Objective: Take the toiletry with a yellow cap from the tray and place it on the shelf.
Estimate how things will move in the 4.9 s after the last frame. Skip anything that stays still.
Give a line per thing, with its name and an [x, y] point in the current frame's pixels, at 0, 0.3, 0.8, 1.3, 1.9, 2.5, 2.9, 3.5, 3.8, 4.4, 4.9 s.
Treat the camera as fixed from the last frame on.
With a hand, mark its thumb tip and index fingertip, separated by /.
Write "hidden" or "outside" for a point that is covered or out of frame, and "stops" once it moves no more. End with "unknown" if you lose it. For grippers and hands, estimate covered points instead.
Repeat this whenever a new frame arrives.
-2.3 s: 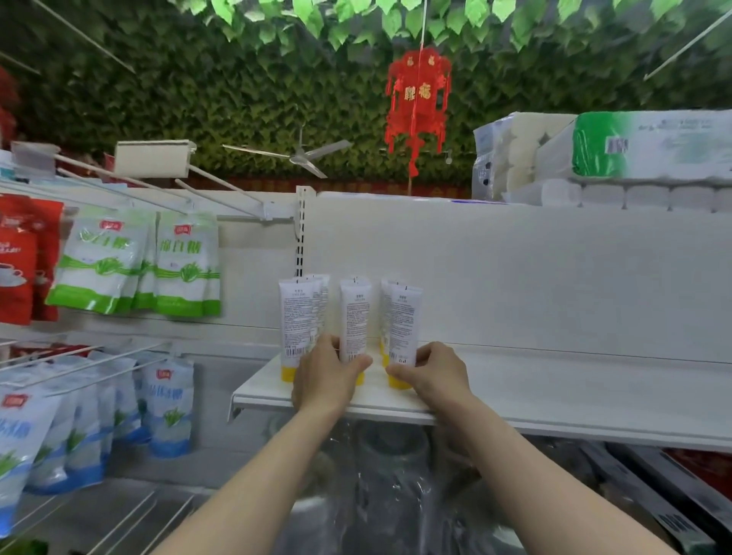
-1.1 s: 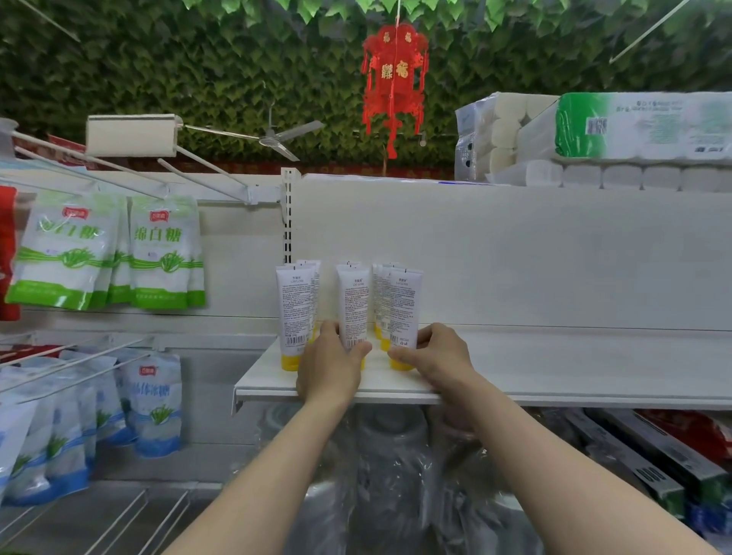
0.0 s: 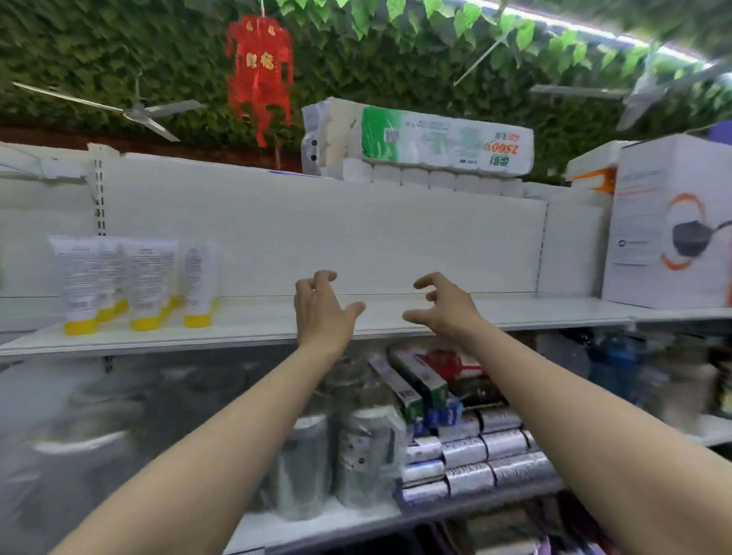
white tube with yellow cap: hidden hidden hidden hidden outside outside outside outside outside outside [472, 479]
white tube with yellow cap: hidden hidden hidden hidden outside outside outside outside outside outside [497, 453]
left hand: [362, 300]/[334, 274] [542, 360]/[512, 333] [693, 435]/[660, 407] [701, 439]/[674, 418] outside outside outside outside outside outside [494, 494]/[467, 486]
right hand: [403, 314]/[417, 286] [592, 384]/[591, 343] outside outside/[729, 434] outside outside outside outside outside outside [517, 490]/[502, 479]

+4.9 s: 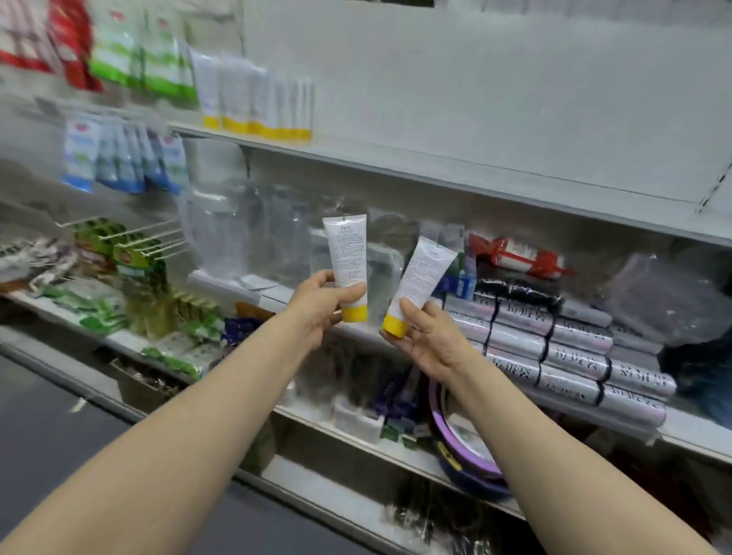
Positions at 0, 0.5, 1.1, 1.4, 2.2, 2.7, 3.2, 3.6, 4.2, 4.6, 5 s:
white tube with yellow cap: [349, 267] [318, 101] [334, 101] [339, 104] [332, 115] stops
white tube with yellow cap: [417, 286] [368, 112] [358, 102] [361, 106] [355, 119] stops
left hand: [366, 288]/[353, 277] [332, 115]/[326, 112] [341, 112]/[332, 112] [343, 114]/[336, 114] [338, 125]/[328, 126] [334, 130]/[328, 128] [337, 129]/[326, 126] [338, 130]/[327, 125] [338, 129]/[327, 125] [336, 129]/[326, 125] [339, 124]/[318, 116]
right hand: [399, 304]/[396, 295] [350, 129]/[352, 120] [340, 116]/[355, 115] [348, 120]/[361, 117] [344, 130]/[359, 128] [351, 131]/[365, 129] [350, 131]/[365, 131] [351, 132]/[366, 133] [351, 132]/[366, 132] [351, 134]/[366, 133] [353, 125]/[378, 124]

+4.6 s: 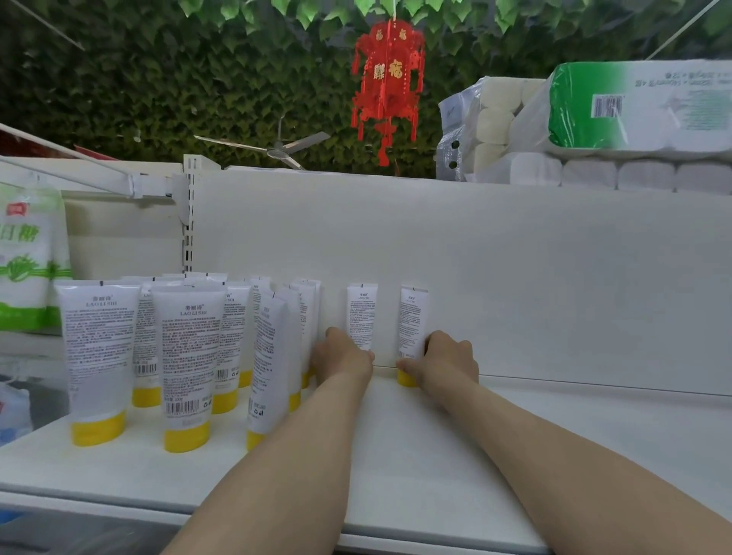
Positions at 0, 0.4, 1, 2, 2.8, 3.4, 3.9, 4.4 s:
left hand: [368, 351]/[344, 343] [377, 346]/[333, 333] outside/[620, 362] unknown
right hand: [402, 360]/[424, 353] [416, 353]/[451, 341] outside unknown

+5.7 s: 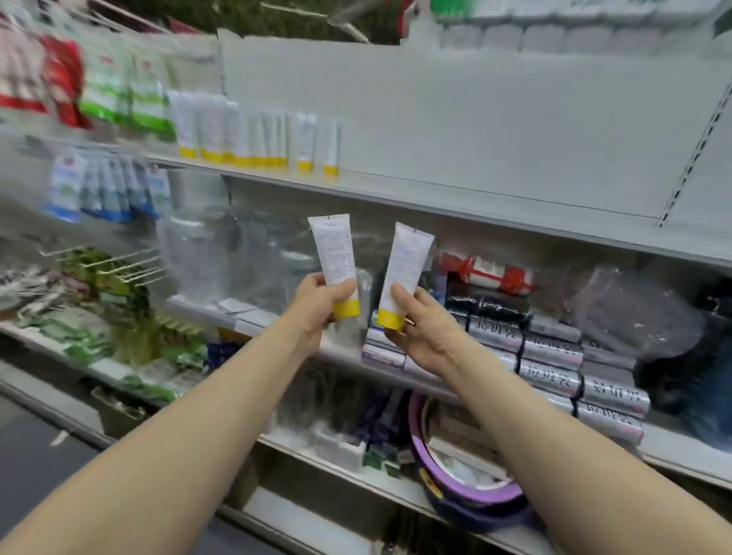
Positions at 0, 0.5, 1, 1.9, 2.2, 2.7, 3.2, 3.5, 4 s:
white tube with yellow cap: [336, 264] [320, 124] [298, 128] [300, 141] stops
white tube with yellow cap: [404, 275] [373, 121] [335, 130] [326, 148] stops
left hand: [356, 284]/[340, 278] [330, 142]/[317, 130] [307, 139]/[297, 139] [304, 155]/[289, 150] [305, 157]/[290, 153] [304, 157]/[289, 153] [302, 157]/[288, 152] [300, 158]/[289, 152] [303, 156]/[284, 146]
right hand: [391, 288]/[390, 287] [356, 132]/[360, 128] [323, 143]/[333, 139] [312, 159]/[326, 156] stops

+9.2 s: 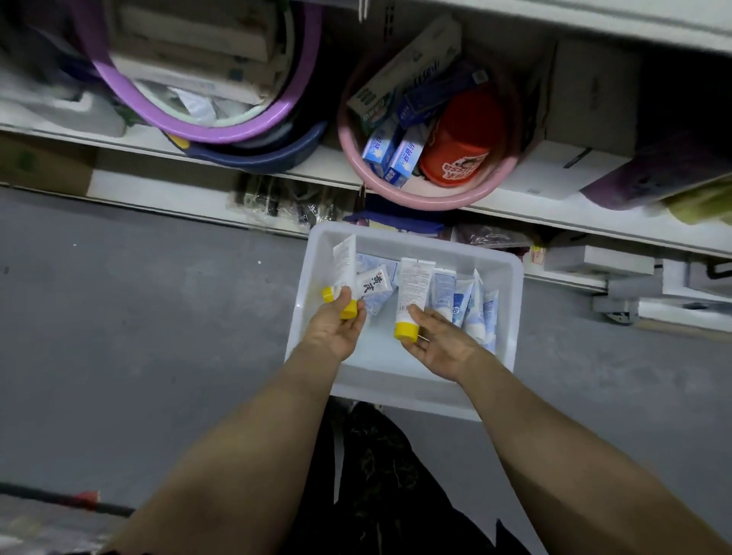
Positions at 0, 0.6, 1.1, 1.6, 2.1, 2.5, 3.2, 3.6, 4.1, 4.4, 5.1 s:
white tube with yellow cap: [344, 276] outside hidden hidden hidden hidden hidden hidden hidden hidden hidden
white tube with yellow cap: [412, 299] outside hidden hidden hidden hidden hidden hidden hidden hidden hidden
left hand: [354, 288]/[356, 294] [27, 191]/[39, 161] unknown
right hand: [408, 308]/[407, 309] [109, 175]/[112, 167] unknown

